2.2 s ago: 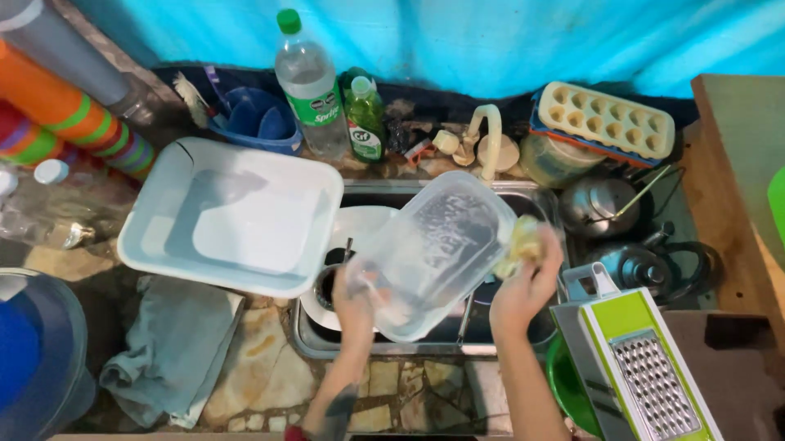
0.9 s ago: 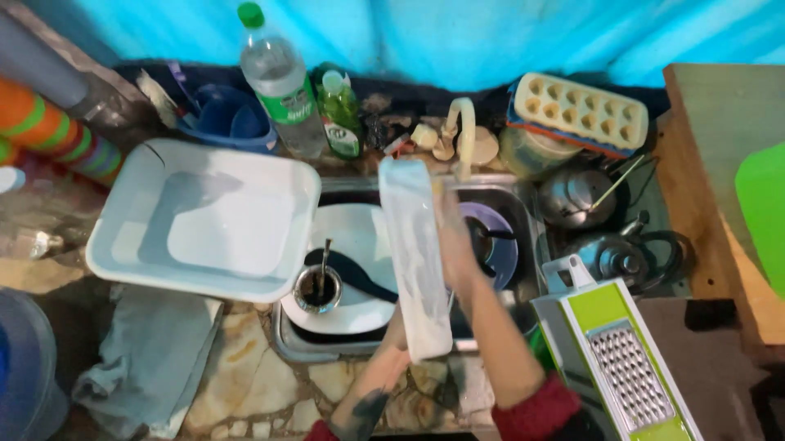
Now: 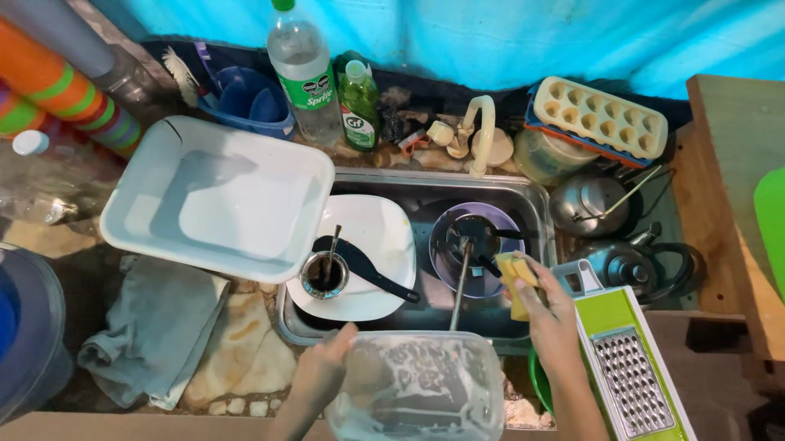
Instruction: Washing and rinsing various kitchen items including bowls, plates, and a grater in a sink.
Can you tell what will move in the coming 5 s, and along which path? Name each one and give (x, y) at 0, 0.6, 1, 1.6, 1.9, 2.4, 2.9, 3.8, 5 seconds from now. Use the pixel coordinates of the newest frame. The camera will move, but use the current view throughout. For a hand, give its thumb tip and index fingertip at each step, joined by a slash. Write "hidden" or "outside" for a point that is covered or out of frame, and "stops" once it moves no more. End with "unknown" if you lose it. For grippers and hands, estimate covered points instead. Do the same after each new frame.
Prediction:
clear plastic container: (417, 386) (391, 385) (455, 380) stops
yellow sponge: (516, 282) (466, 286) (479, 299) (447, 295) (473, 241) (482, 228) (468, 244) (436, 278) (464, 279)
black slotted spatula: (363, 267) (363, 267) (363, 267) (364, 249) (371, 256) (394, 251) hidden hidden (434, 312)
left hand: (353, 343)/(353, 332) (322, 346)/(334, 326) (401, 324)/(381, 312) (392, 259)/(391, 275) (399, 257)/(398, 281) (400, 272)/(397, 268) (410, 312)/(407, 312) (423, 308)/(419, 301) (421, 324)/(407, 329)
right hand: (520, 280)/(520, 257) (457, 297)/(477, 276) (487, 298)/(489, 278) (461, 300)/(469, 277) (459, 260)/(468, 239) (484, 242)/(489, 222) (405, 290)/(406, 279) (429, 253)/(435, 254) (440, 290)/(443, 284)

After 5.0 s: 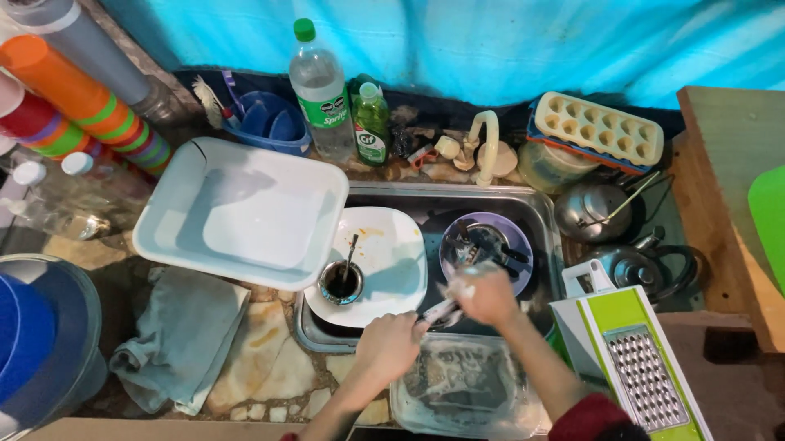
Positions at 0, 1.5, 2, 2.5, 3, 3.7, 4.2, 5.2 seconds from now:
yellow sponge: (467, 282) (531, 294) (514, 298) (467, 237) (470, 245) (484, 281) (483, 272) (425, 295)
black slotted spatula: (439, 311) (473, 384) (462, 380) stops
metal ladle: (466, 254) (466, 254) (475, 267) (456, 290) (456, 289) (444, 296) (441, 309) (390, 252)
left hand: (427, 324)/(414, 330) (453, 371)/(438, 344) (461, 291)/(454, 291) (441, 317)/(430, 322) (431, 332)/(423, 328) (409, 329)/(404, 332) (403, 304)/(396, 284) (402, 255)/(416, 262)
right hand: (444, 293)/(448, 287) (517, 284)/(523, 278) (512, 295)/(512, 279) (464, 244)/(470, 234) (473, 227)/(455, 232) (504, 243)/(471, 245) (494, 292)/(474, 261) (426, 306)/(419, 296)

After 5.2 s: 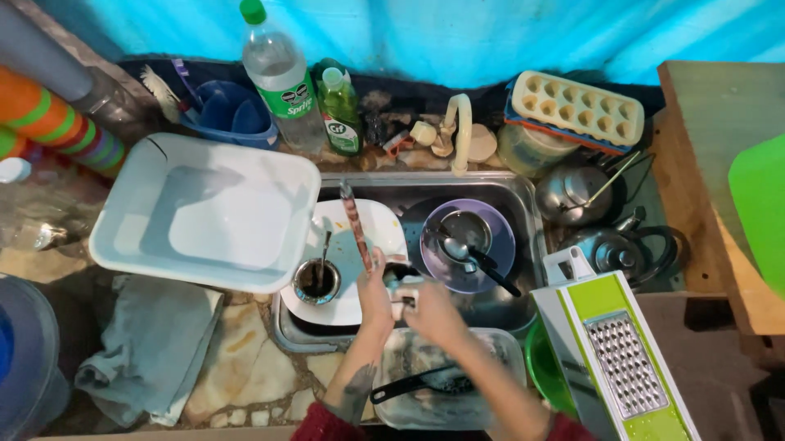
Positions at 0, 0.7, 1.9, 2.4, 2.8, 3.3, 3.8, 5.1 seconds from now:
yellow sponge: (402, 294) hidden (461, 204) (384, 349) (443, 275) (453, 235) (467, 223) (436, 271)
metal ladle: (365, 251) (393, 228) (424, 276) (465, 370) (431, 375) (446, 372) stops
metal spoon: (456, 250) (456, 250) (456, 250) (456, 250) (455, 253) (453, 256) (452, 259) (428, 294)
left hand: (379, 253)/(394, 259) (400, 238)/(408, 262) (428, 294)/(435, 298) (354, 346)/(371, 339) (382, 370)/(385, 355) (419, 384)/(419, 370) (460, 285)/(457, 280) (421, 293)/(421, 300)
right hand: (404, 305)/(397, 295) (412, 294)/(406, 291) (449, 208)/(461, 197) (392, 372)/(373, 341) (437, 298)/(442, 264) (450, 246)/(460, 224) (462, 232)/(477, 217) (438, 285)/(432, 277)

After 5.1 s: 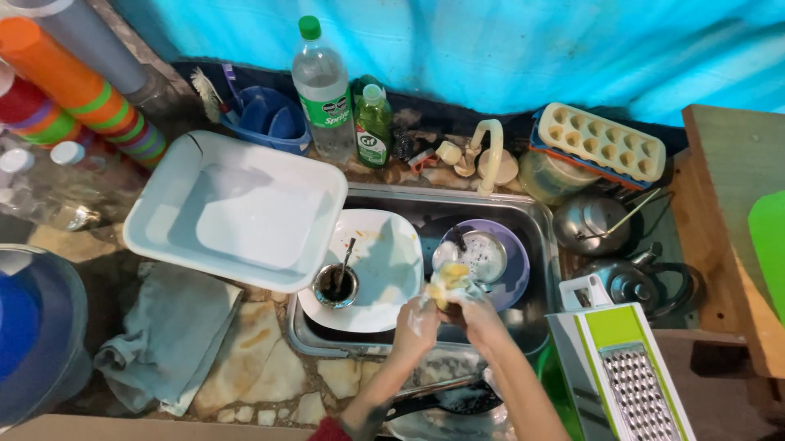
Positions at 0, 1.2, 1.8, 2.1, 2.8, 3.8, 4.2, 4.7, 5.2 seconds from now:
yellow sponge: (449, 281) (452, 292) (503, 305) (507, 293) (510, 321) (473, 294) (455, 302) (454, 319) (449, 315)
metal spoon: (439, 303) (427, 265) (449, 314) (459, 366) (465, 361) (465, 361) (465, 361) hidden hidden
bunch of metal cutlery: (456, 239) (456, 239) (456, 239) (456, 239) hidden (448, 318) (435, 342) (424, 334) (419, 340)
left hand: (433, 301)/(432, 308) (438, 291)/(441, 286) (431, 335)/(433, 333) (447, 364)/(440, 360) (463, 269)/(461, 260) (450, 345)/(446, 342) (428, 354)/(425, 355) (418, 364)/(420, 347) (415, 368)/(417, 351)
right hand: (450, 294)/(444, 287) (444, 302)/(441, 286) (491, 317)/(492, 301) (493, 295)/(495, 285) (496, 322)/(496, 316) (471, 293)/(468, 284) (455, 312)/(458, 291) (450, 324)/(446, 312) (442, 322)/(440, 306)

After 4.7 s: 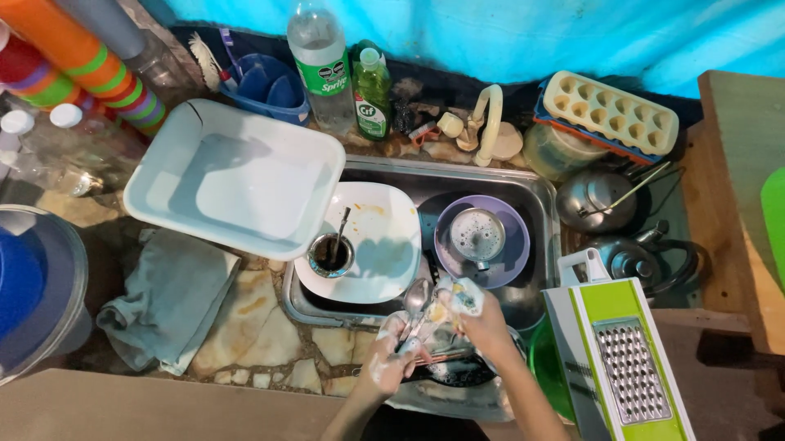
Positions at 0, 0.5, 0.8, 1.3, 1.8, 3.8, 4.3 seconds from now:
yellow sponge: (454, 301) (448, 297) (498, 287) (466, 307) (457, 305) (434, 312) (445, 326)
bunch of metal cutlery: (417, 314) (412, 319) (419, 334) (430, 322) (442, 307) (429, 340) hidden
left hand: (415, 344)/(418, 327) (412, 349)/(414, 332) (399, 357)/(405, 341) (415, 343)/(420, 328) (440, 331)/(444, 344) (404, 361)/(406, 360) (428, 311)/(430, 305)
right hand: (450, 306)/(446, 294) (440, 303)/(439, 288) (473, 291)/(474, 283) (477, 302)/(467, 290) (476, 309)/(459, 294) (428, 292)/(433, 283) (441, 310)/(446, 304)

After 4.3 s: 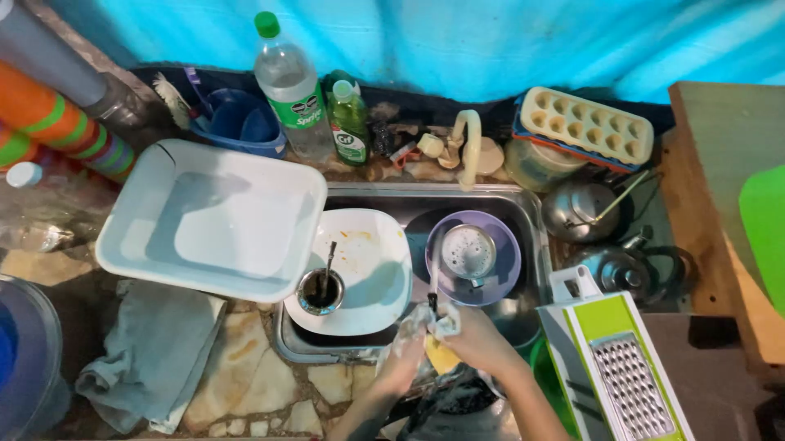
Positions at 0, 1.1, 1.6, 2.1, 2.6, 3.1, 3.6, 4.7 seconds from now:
yellow sponge: (440, 347) (504, 266) (492, 264) (481, 262) (477, 290) hidden hidden hidden
black-handled knife: (433, 292) (434, 353) (454, 372) stops
steel mug: (467, 251) (467, 251) (468, 256) (455, 269) (447, 269) (423, 302) (421, 308) (417, 292)
left hand: (422, 328)/(423, 321) (400, 377)/(401, 369) (401, 386)/(408, 371) (406, 355)/(409, 338) (444, 292)/(434, 230) (391, 292)/(404, 270) (372, 285)/(396, 278) (372, 279)/(397, 253)
right hand: (435, 331)/(439, 324) (495, 272)/(503, 256) (451, 282)/(453, 261) (468, 265)/(473, 258) (478, 256)/(468, 258) (429, 317)/(424, 315) (409, 332)/(403, 325) (431, 315)/(421, 307)

